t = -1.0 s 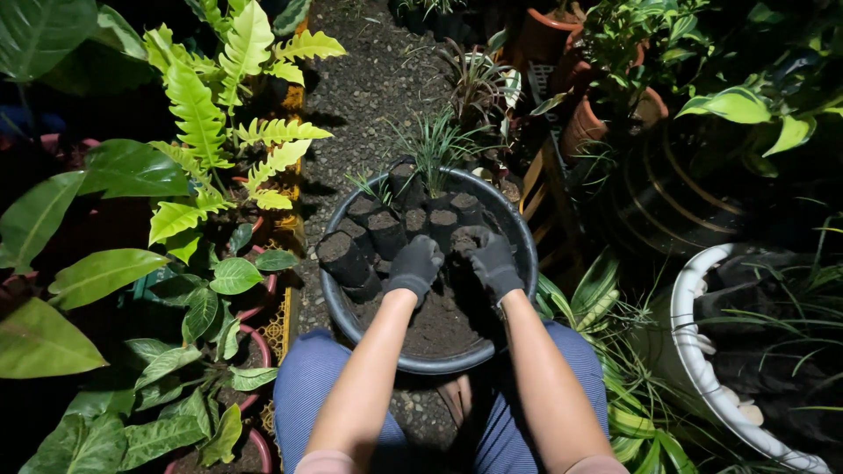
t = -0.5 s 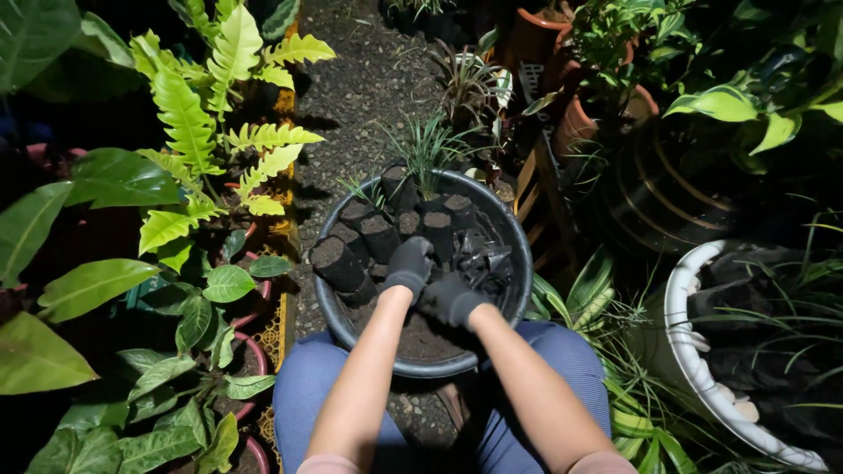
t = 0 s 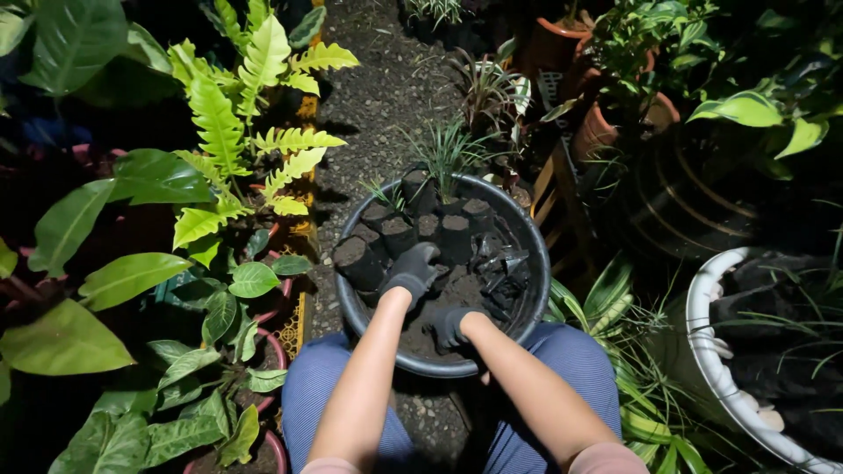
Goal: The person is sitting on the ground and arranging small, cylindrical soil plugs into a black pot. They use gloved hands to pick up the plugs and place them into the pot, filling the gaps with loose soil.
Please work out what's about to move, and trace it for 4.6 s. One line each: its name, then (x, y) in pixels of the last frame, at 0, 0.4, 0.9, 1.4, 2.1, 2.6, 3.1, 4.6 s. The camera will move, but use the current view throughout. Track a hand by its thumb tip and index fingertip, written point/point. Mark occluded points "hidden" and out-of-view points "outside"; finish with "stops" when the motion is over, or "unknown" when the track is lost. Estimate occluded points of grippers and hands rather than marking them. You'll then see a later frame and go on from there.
black soil-filled seedling bag: (429, 286) (430, 285) (440, 272) (431, 277) (431, 281) (434, 288) (446, 250) (462, 221)
left hand: (435, 268)/(436, 253) (430, 270)/(435, 252) (430, 271)/(431, 247) (426, 262)/(422, 259) (428, 264)/(431, 260) (438, 256)/(438, 241) (404, 246)/(425, 247) (416, 232)/(435, 217)
right hand: (438, 352)/(437, 340) (446, 277)/(447, 268) (456, 259)/(453, 249) (456, 236)/(460, 240) (433, 282)/(426, 270) (451, 291)/(447, 276) (473, 238)/(470, 235) (453, 245)/(465, 218)

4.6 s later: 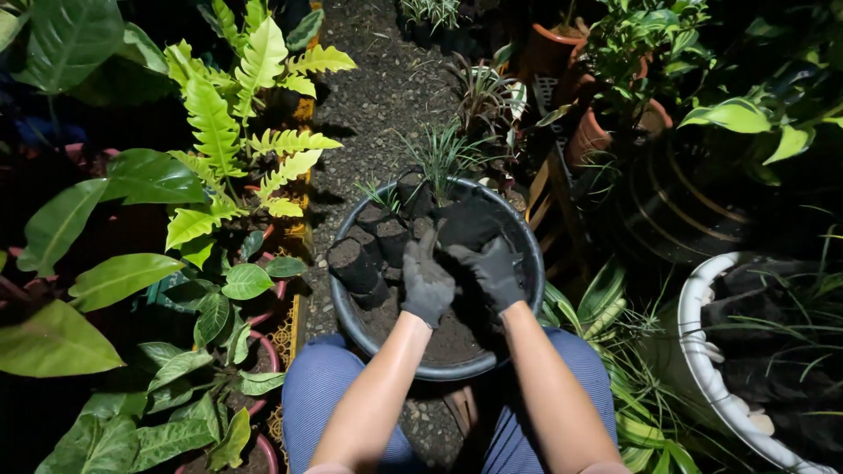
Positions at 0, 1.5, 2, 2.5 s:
black soil-filled seedling bag: (462, 228) (436, 235) (451, 234) (444, 230)
left hand: (416, 238)/(436, 224) (420, 223)/(437, 215) (424, 228)/(442, 219) (397, 227)/(422, 238)
right hand: (453, 252)/(465, 225) (463, 214)/(452, 205) (441, 247)/(467, 206) (428, 260)/(453, 221)

